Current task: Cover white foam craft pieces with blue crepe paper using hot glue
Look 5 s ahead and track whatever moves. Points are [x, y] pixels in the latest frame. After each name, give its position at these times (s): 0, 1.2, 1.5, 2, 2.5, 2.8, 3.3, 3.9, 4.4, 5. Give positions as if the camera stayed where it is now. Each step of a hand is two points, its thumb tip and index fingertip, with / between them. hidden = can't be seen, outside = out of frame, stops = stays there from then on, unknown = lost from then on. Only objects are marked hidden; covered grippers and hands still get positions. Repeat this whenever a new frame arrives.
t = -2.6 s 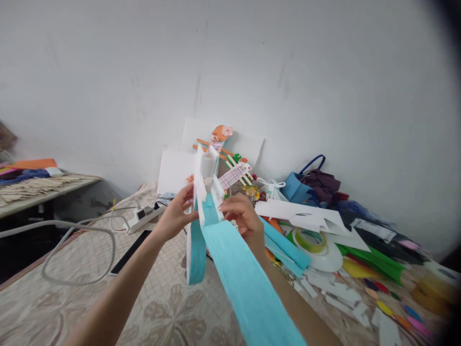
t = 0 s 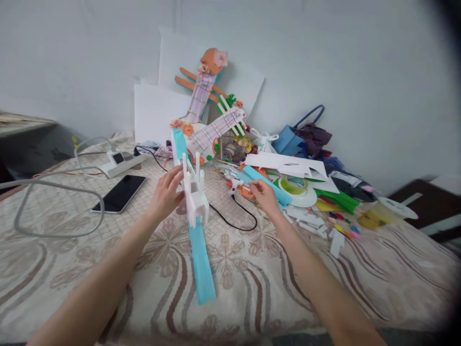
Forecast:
white foam craft piece with blue crepe paper strip: [194, 194] [191, 185] [195, 192] [187, 179] [195, 170] [195, 172] [200, 164] [204, 146] stops
white hot glue gun: [238, 186] [253, 192] [259, 195] [249, 203] [244, 212] [249, 208] [253, 213] [253, 218] [250, 214] [246, 212]
left hand: [184, 190]/[188, 172] [186, 185]/[182, 164] [188, 189]/[189, 171] [185, 180]/[180, 158] [188, 178]/[181, 146] [190, 180]/[182, 150] [194, 175]/[184, 141] [195, 163]/[192, 133] [197, 164]/[198, 134] [196, 162]/[196, 132]
right hand: [249, 182]/[247, 186] [248, 204]/[252, 207] [256, 203]/[257, 212] [243, 215]/[243, 217] [239, 223]/[237, 224] [241, 219]/[239, 219] [244, 223]/[245, 226] [250, 230]/[251, 236] [244, 226]/[251, 233] [241, 224]/[240, 224]

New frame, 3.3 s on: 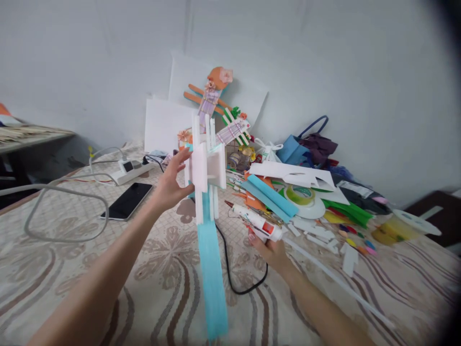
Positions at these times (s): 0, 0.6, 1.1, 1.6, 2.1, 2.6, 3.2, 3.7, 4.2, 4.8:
white foam craft piece with blue crepe paper strip: [206, 173] [210, 156] [212, 154] [211, 154] [210, 153] [210, 154] stops
white hot glue gun: [258, 224] [259, 228] [255, 224] [251, 223] [251, 215] [251, 220] [253, 207] [254, 223] [254, 208] [254, 192]
left hand: [200, 184]/[191, 151] [201, 172]/[199, 143] [203, 173]/[204, 145] [202, 171]/[202, 143] [202, 171]/[202, 143] [201, 171]/[202, 143] [202, 171]/[204, 143] stops
right hand: [249, 234]/[250, 238] [255, 242]/[256, 248] [249, 238]/[256, 245] [246, 235]/[245, 235] [245, 227]/[245, 227] [246, 232]/[247, 236] [246, 219]/[253, 229] [247, 234]/[245, 233] [247, 219]/[251, 231] [245, 205]/[248, 219]

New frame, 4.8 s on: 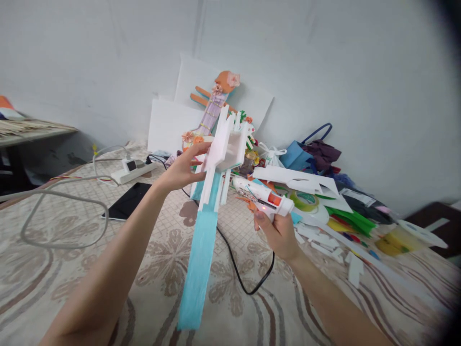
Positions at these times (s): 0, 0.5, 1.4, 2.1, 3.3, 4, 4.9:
white foam craft piece with blue crepe paper strip: [223, 158] [223, 158] [223, 158] [223, 156] [214, 140] [196, 158] [193, 159]
white hot glue gun: [264, 197] [264, 210] [266, 229] [246, 231] [297, 236] [256, 215] [261, 218]
left hand: [212, 176]/[215, 148] [211, 175]/[215, 147] [211, 175]/[214, 146] [210, 174]/[213, 145] [207, 166]/[192, 136] [208, 178]/[178, 166] [205, 180]/[175, 168]
right hand: [254, 211]/[256, 225] [257, 225]/[259, 239] [260, 245]/[261, 256] [241, 245]/[248, 252] [286, 250]/[286, 252] [248, 231]/[246, 237] [254, 232]/[251, 231]

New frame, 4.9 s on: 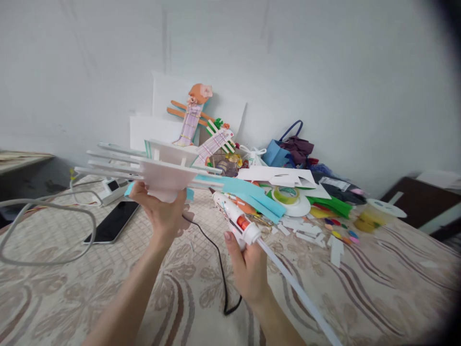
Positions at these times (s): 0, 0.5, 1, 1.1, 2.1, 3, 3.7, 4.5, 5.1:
white foam craft piece with blue crepe paper strip: [168, 173] [166, 173] [167, 174] [167, 174] [168, 176] [167, 177] [169, 177] [165, 177] [149, 169]
white hot glue gun: [235, 218] [243, 220] [239, 218] [237, 217] [225, 218] [245, 221] [240, 221] [232, 221] [264, 228]
right hand: [228, 233]/[227, 232] [236, 234]/[238, 240] [232, 233]/[231, 235] [230, 232]/[229, 235] [218, 235]/[217, 238] [237, 235]/[235, 234] unknown

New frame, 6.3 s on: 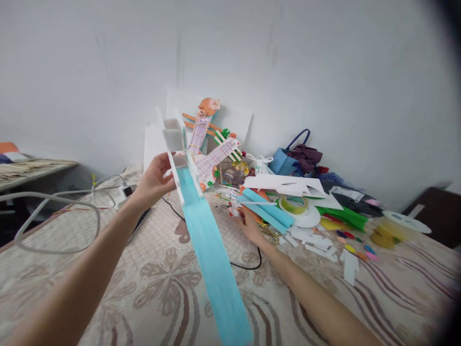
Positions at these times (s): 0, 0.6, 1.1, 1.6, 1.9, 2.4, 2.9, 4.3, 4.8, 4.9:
white foam craft piece with blue crepe paper strip: [179, 159] [182, 163] [188, 168] [181, 164] [178, 163] [184, 169] [193, 174] [204, 184] [208, 186] [208, 186]
left hand: [183, 180]/[177, 156] [186, 184]/[178, 157] [187, 190]/[176, 159] [186, 188]/[170, 159] [183, 188]/[156, 160] [186, 192]/[160, 164] [189, 194]/[167, 170] [196, 203]/[180, 181] [200, 205]/[188, 184] [200, 205]/[188, 185]
right hand: [235, 215]/[235, 210] [209, 218]/[217, 212] [210, 221]/[223, 218] [215, 216]/[226, 216] [214, 229]/[214, 209] [217, 217]/[223, 194] [220, 212]/[223, 196] [224, 213]/[228, 193] [220, 212]/[226, 194] [219, 211]/[224, 195]

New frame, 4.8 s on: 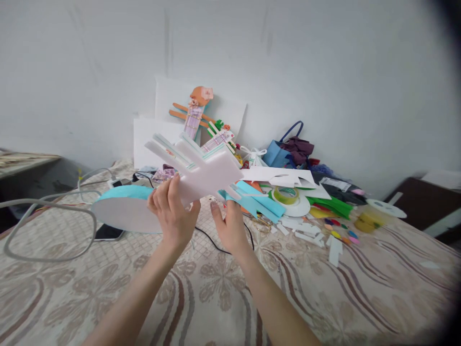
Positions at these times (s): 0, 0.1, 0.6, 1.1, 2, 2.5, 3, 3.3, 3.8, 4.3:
left hand: [193, 197]/[179, 175] [193, 197]/[179, 176] [192, 199]/[181, 176] [196, 201]/[188, 179] [197, 201]/[188, 178] [196, 201]/[189, 178] [196, 201]/[188, 177] stops
right hand: [213, 203]/[219, 186] [212, 203]/[217, 187] [217, 208]/[220, 192] [213, 205]/[217, 192] [214, 207]/[217, 196] [212, 206]/[216, 197] [214, 209]/[219, 197] [211, 205]/[215, 199] [213, 207]/[218, 193] [210, 201]/[211, 196]

